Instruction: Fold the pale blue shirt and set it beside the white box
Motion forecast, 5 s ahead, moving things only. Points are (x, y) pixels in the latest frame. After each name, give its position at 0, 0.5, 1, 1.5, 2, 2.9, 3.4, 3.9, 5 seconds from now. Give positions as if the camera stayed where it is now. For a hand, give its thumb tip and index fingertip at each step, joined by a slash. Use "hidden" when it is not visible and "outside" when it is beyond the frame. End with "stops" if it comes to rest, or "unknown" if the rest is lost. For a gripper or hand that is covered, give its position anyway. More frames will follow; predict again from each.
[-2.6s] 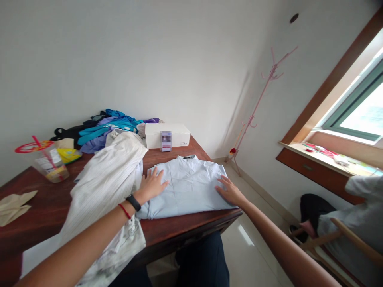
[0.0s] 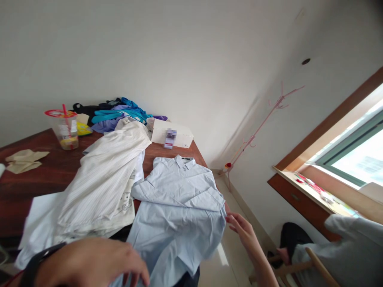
pale blue shirt: (180, 207) (180, 205) (179, 205) (180, 202) (178, 203) (182, 196) (186, 191) (187, 184) (187, 187)
left hand: outside/(151, 271) (148, 193)/(156, 175) (137, 212)/(147, 203) (158, 170)/(157, 168) (165, 162)/(161, 155) (159, 161)/(159, 157) (156, 161)/(158, 158) (150, 187)/(166, 177) (160, 203)/(177, 191)
right hand: (230, 216)/(226, 215) (217, 198)/(217, 195) (217, 199)/(217, 192) (238, 213)/(236, 218) (219, 198)/(220, 196) (213, 179)/(216, 183) (205, 164)/(206, 163) (160, 223)/(163, 203) (173, 228)/(168, 212)

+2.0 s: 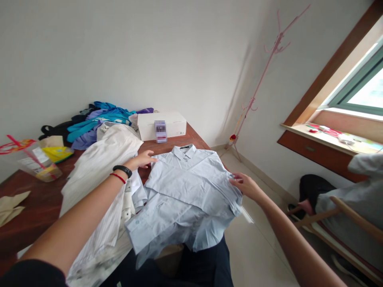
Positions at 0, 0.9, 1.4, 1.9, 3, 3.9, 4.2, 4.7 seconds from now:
pale blue shirt: (188, 199) (190, 190) (193, 183) (191, 178) (192, 181) (190, 177) stops
left hand: (161, 161)/(155, 154) (154, 162)/(154, 157) (151, 163)/(153, 158) (150, 195)/(165, 178) (167, 208)/(182, 188) (182, 193)/(186, 191) (181, 195)/(183, 194) (172, 199)/(176, 195)
right hand: (230, 181)/(231, 177) (219, 161)/(223, 164) (206, 148)/(207, 146) (172, 229)/(170, 206) (187, 231)/(177, 215) (191, 196)/(195, 199) (186, 205)/(192, 203) (195, 191)/(196, 194)

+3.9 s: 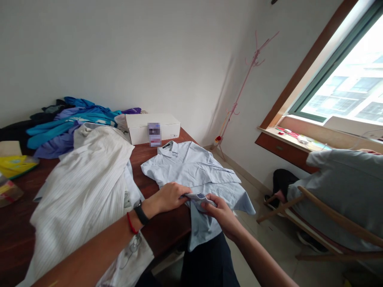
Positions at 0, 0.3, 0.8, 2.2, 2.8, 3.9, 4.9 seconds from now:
left hand: (188, 200)/(192, 197) (187, 202)/(189, 201) (178, 207)/(183, 203) (197, 212)/(196, 206) (197, 209)/(207, 193) (199, 215)/(207, 212) (196, 222)/(208, 218)
right hand: (201, 202)/(204, 204) (196, 212)/(201, 210) (204, 196)/(203, 199) (208, 211)/(203, 207) (218, 219)/(214, 194) (214, 219)/(213, 202) (213, 227)/(210, 220)

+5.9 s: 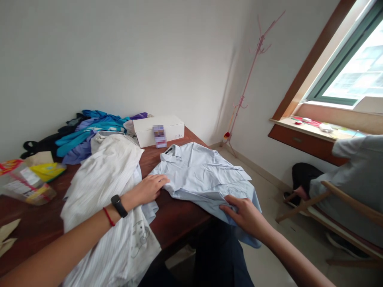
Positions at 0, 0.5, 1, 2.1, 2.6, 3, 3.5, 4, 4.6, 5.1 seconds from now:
left hand: (157, 188)/(170, 182) (160, 179)/(162, 181) (162, 178)/(160, 178) (160, 176)/(160, 172) (163, 177)/(159, 177) (159, 169)/(156, 169) (190, 181)/(191, 172) (198, 180)/(196, 181) (189, 164)/(192, 158) (186, 157)/(194, 152)
right hand: (221, 205)/(225, 211) (235, 206)/(249, 211) (234, 195)/(243, 203) (235, 192)/(242, 198) (256, 213)/(264, 217) (264, 199)/(264, 205) (257, 205)/(252, 208) (251, 208)/(249, 214) (255, 192)/(257, 189) (252, 194)/(251, 195)

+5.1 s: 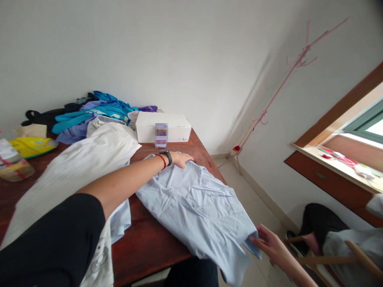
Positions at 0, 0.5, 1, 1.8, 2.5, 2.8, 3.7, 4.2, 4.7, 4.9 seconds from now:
pale blue shirt: (194, 207) (196, 209) (196, 209) (200, 206) (197, 216) (195, 215) (190, 212) (186, 213) (167, 218) (167, 219)
left hand: (183, 166)/(194, 162) (188, 166)/(193, 165) (187, 165)/(191, 164) (189, 165)/(188, 161) (154, 175)/(158, 177) unknown
right hand: (250, 236)/(248, 236) (254, 233)/(252, 237) (255, 222)/(244, 221) (262, 218)/(262, 221) outside unknown

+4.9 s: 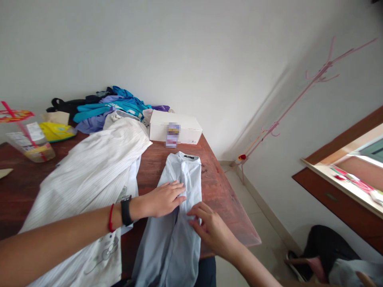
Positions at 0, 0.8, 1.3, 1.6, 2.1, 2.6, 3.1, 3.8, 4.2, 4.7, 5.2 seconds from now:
left hand: (184, 198)/(187, 190) (182, 217)/(184, 192) (179, 224)/(180, 220) (178, 232)/(182, 222) (176, 240)/(172, 238) (175, 254)/(181, 247) (175, 255)/(179, 246) (175, 252)/(183, 248) (175, 252)/(179, 247) (172, 196)/(182, 194) (182, 175)/(181, 170)
right hand: (190, 223)/(184, 219) (187, 205)/(184, 203) (184, 200)/(182, 199) (179, 196)/(180, 201) (176, 203)/(179, 200) (171, 202)/(170, 187) (170, 200)/(172, 191) (170, 200)/(173, 191) (170, 200)/(174, 193) (188, 166)/(185, 164) (192, 159)/(191, 162)

